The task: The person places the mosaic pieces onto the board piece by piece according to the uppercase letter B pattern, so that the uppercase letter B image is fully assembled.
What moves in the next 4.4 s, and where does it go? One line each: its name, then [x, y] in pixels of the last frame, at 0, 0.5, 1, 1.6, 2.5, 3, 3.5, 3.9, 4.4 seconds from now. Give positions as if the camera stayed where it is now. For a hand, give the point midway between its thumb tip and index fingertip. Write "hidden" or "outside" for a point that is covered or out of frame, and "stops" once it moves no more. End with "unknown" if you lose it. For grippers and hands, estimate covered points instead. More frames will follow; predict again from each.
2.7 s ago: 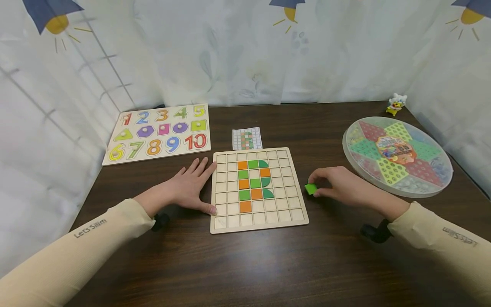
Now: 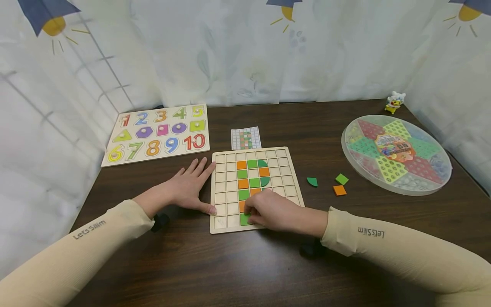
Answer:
orange square tile: [340, 190] [340, 190] [339, 190] [338, 189] [336, 195] [314, 187] [274, 203] [263, 213] [258, 217]
right hand: [241, 223] [247, 215] [299, 189] [328, 193] [331, 199] [309, 191] [269, 205] [257, 216] [255, 219]

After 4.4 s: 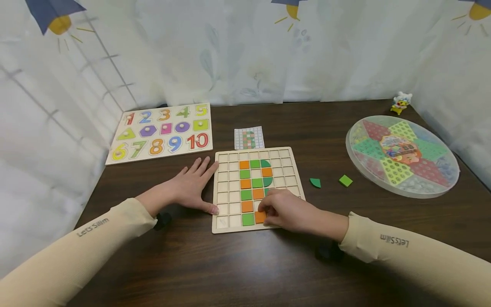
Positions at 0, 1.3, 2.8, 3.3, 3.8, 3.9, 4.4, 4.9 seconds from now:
light green square tile: [346, 181] [346, 181] [343, 182] [341, 183] [327, 178] [320, 179] [287, 196] [275, 207]
right hand: [257, 219] [259, 216] [335, 184] [338, 188] [322, 182] [315, 183] [283, 201] [271, 212]

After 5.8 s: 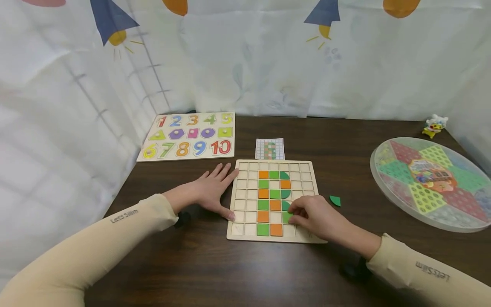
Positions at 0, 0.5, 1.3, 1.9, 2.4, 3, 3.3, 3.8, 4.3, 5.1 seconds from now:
dark green quarter-circle tile: [335, 200] [335, 200] [335, 200] [335, 200] [334, 198] [335, 194] [325, 198] [310, 198] [294, 216] [288, 229]
right hand: [282, 222] [281, 221] [291, 211] [331, 195] [327, 203] [324, 198] [313, 203] [305, 202] [291, 217] [283, 230]

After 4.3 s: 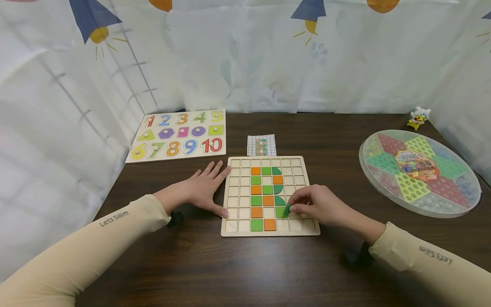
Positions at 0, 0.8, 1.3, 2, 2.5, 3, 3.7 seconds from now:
dark green quarter-circle tile: [287, 211] [282, 224] stops
right hand: [284, 212] [277, 226] [277, 226] [280, 229] [281, 227] [305, 193] [381, 109]

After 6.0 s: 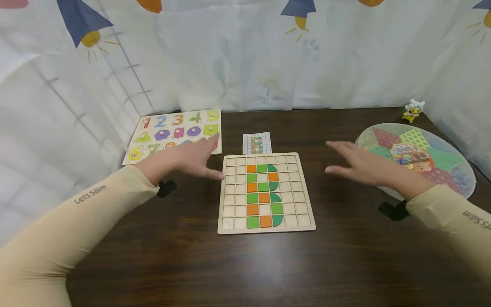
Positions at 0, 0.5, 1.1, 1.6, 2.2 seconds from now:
light green square tile: [253, 222] [253, 222] [253, 222] [259, 223] [275, 217]
orange square tile: [266, 221] [266, 221] [266, 221] [272, 223] [288, 216]
dark green quarter-circle tile: [278, 220] [278, 220] [278, 220] [284, 222] [298, 216]
wooden grid mosaic board: [264, 192] [264, 192] [264, 192] [268, 192] [279, 184]

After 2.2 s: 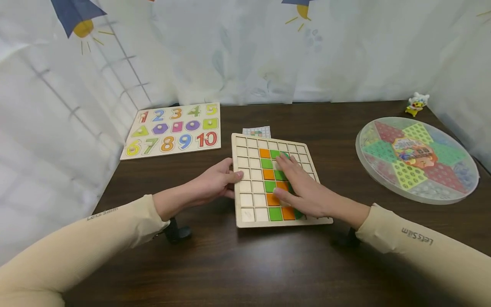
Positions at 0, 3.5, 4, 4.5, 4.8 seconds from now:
wooden grid mosaic board: [279, 181] [315, 148] [314, 147] [302, 147] [269, 152]
left hand: [236, 168] [325, 123] [323, 122] [308, 122] [261, 125]

